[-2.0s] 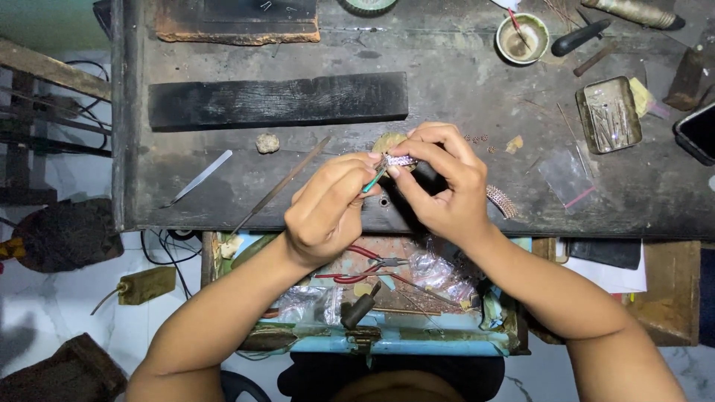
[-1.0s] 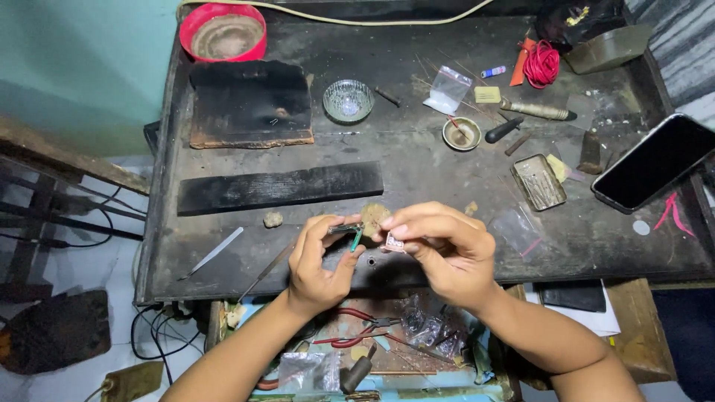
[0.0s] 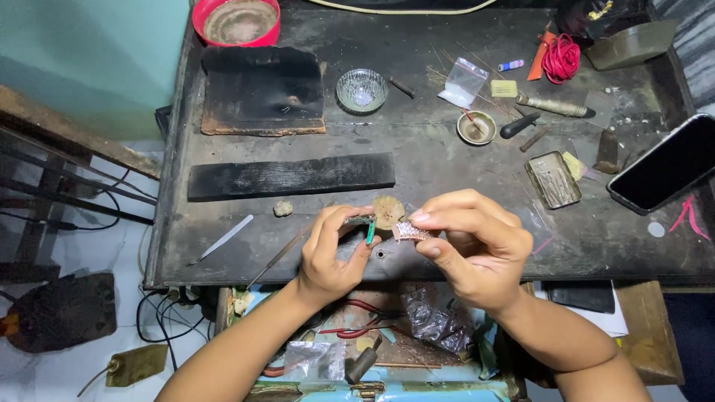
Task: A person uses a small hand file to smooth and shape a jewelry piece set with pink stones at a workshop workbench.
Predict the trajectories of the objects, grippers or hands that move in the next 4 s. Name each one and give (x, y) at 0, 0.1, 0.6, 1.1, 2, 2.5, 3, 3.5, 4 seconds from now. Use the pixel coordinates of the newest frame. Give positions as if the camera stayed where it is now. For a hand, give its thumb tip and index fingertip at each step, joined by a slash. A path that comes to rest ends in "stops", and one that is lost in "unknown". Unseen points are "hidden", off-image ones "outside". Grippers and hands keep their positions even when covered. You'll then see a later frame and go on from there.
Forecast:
metal nail clipper with green lever: (364, 224) (364, 224) (343, 208) (364, 226) (368, 226) (367, 228) (367, 226) (365, 225) (351, 216)
curved jewelry band with pink stones: (410, 231) (411, 230) (384, 211) stops
left hand: (379, 233)/(360, 212) (378, 232)/(359, 210) (345, 220)/(333, 192) (371, 233)/(360, 216) (372, 231)/(365, 217) (369, 227)/(368, 218) (370, 221)/(371, 223) (361, 219)/(371, 221) (352, 217)/(351, 207)
right hand: (421, 242)/(421, 224) (422, 243)/(422, 225) (385, 209)/(385, 205) (381, 215)/(383, 214) stops

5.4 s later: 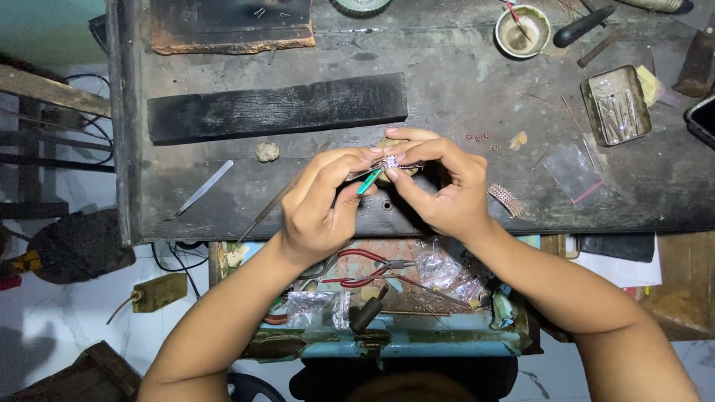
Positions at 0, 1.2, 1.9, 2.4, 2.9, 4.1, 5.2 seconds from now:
metal nail clipper with green lever: (368, 176) (360, 170) (360, 153) (343, 158) (351, 167) (352, 164) (372, 184)
curved jewelry band with pink stones: (394, 162) (393, 165) (392, 163) (412, 162) (455, 213) (401, 150) (391, 162)
left hand: (376, 180)/(370, 162) (363, 163)/(373, 166) (362, 150)/(368, 146) (349, 173)/(340, 139) (363, 183)/(345, 149) (364, 176)/(342, 132) (379, 192)/(366, 173)
right hand: (385, 166)/(398, 165) (384, 167)/(397, 167) (385, 166)/(398, 166) (412, 162)/(425, 158) (473, 215)/(477, 206) (401, 154)/(417, 150) (384, 166)/(398, 165)

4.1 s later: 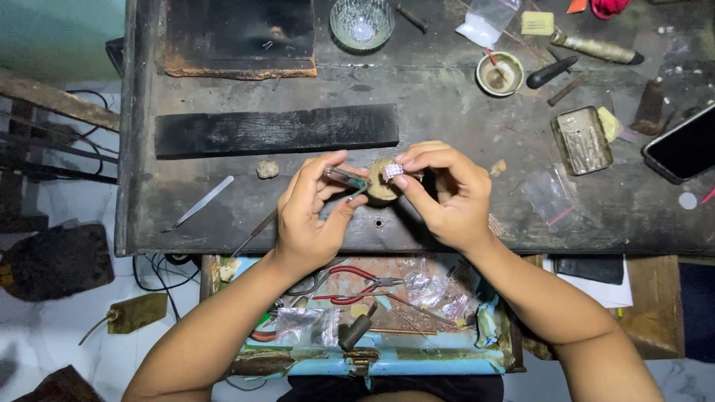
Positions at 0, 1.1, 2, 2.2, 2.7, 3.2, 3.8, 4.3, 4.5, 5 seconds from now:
metal nail clipper with green lever: (350, 182) (369, 200) (371, 201) (370, 199) (371, 200) (367, 193) (367, 201) (340, 172) (352, 184) (370, 198)
curved jewelry band with pink stones: (394, 171) (386, 181) stops
left hand: (361, 193)/(342, 153) (374, 207)/(363, 190) (373, 206)/(372, 192) (366, 197)/(372, 194) (366, 192)/(377, 199) (355, 186)/(374, 189) (366, 194)/(380, 200) (352, 187)/(330, 142) (371, 200)/(349, 153) (377, 204)/(365, 185)
right hand: (395, 174)/(409, 171) (379, 185)/(391, 184) stops

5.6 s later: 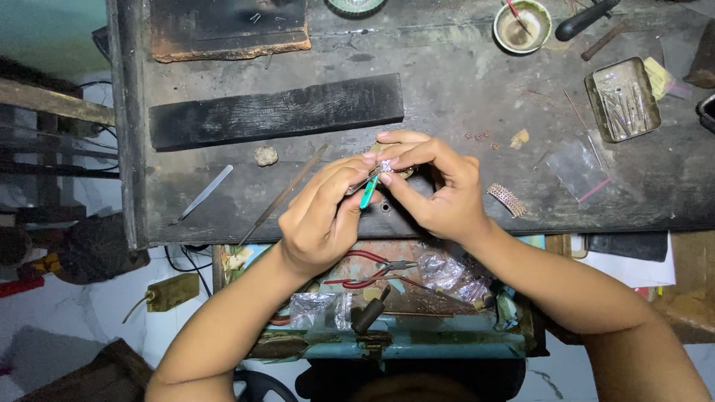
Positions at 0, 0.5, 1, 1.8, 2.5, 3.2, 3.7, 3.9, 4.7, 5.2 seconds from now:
metal nail clipper with green lever: (366, 184) (366, 185) (366, 186) (366, 183) (361, 178) (355, 168) (320, 149) (319, 143) (345, 180) (357, 184)
left hand: (374, 190)/(364, 174) (376, 188)/(367, 174) (375, 189)/(366, 175) (377, 187)/(365, 172) (367, 173)/(367, 172) (357, 162)/(367, 160) (331, 161)/(313, 121) (321, 151)/(300, 106) (348, 188)/(341, 160) (360, 188)/(349, 170)

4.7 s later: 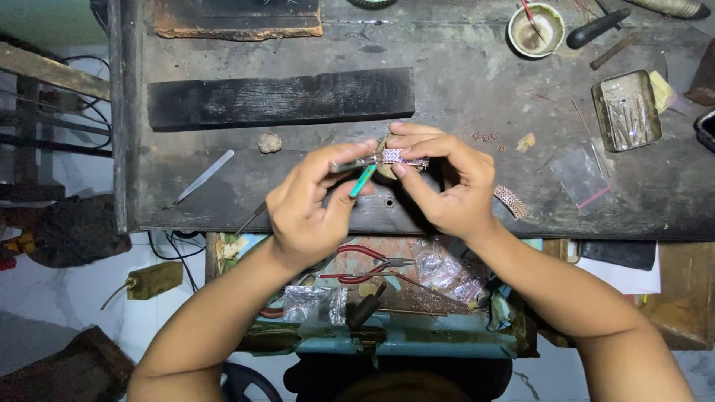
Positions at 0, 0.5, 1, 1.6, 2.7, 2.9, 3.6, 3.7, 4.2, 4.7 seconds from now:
metal nail clipper with green lever: (359, 169) (370, 173) (375, 175) (375, 171) (380, 172) (377, 170) (364, 165) (370, 167) (377, 166) (381, 167)
left hand: (361, 177)/(356, 148) (373, 178)/(364, 159) (381, 178)/(374, 161) (381, 180)/(373, 161) (375, 159)/(384, 167) (369, 156)/(386, 164) (378, 173)/(364, 150) (385, 176)/(371, 151) (385, 176)/(378, 151) (382, 174)/(383, 155)

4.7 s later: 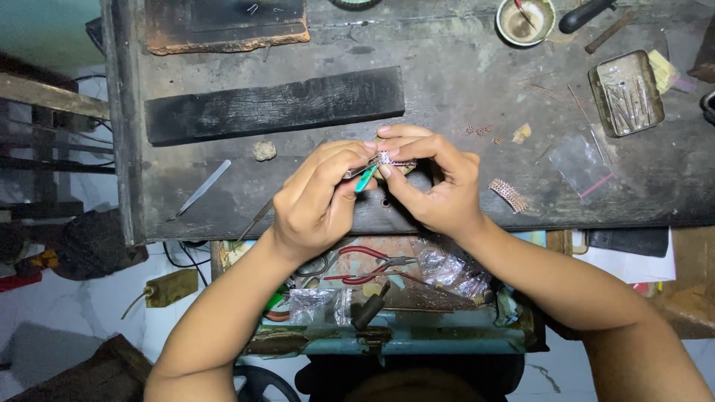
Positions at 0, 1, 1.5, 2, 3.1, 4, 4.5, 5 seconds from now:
metal nail clipper with green lever: (364, 172) (363, 171) (331, 148) (329, 146) (363, 171) (366, 175) (362, 170) (363, 177)
left hand: (365, 179)/(367, 160) (356, 158)/(371, 166) (344, 160)/(326, 128) (336, 161)/(305, 110) (365, 183)/(360, 157) (368, 184)/(369, 163) (364, 159)/(371, 165) (365, 164)/(376, 174)

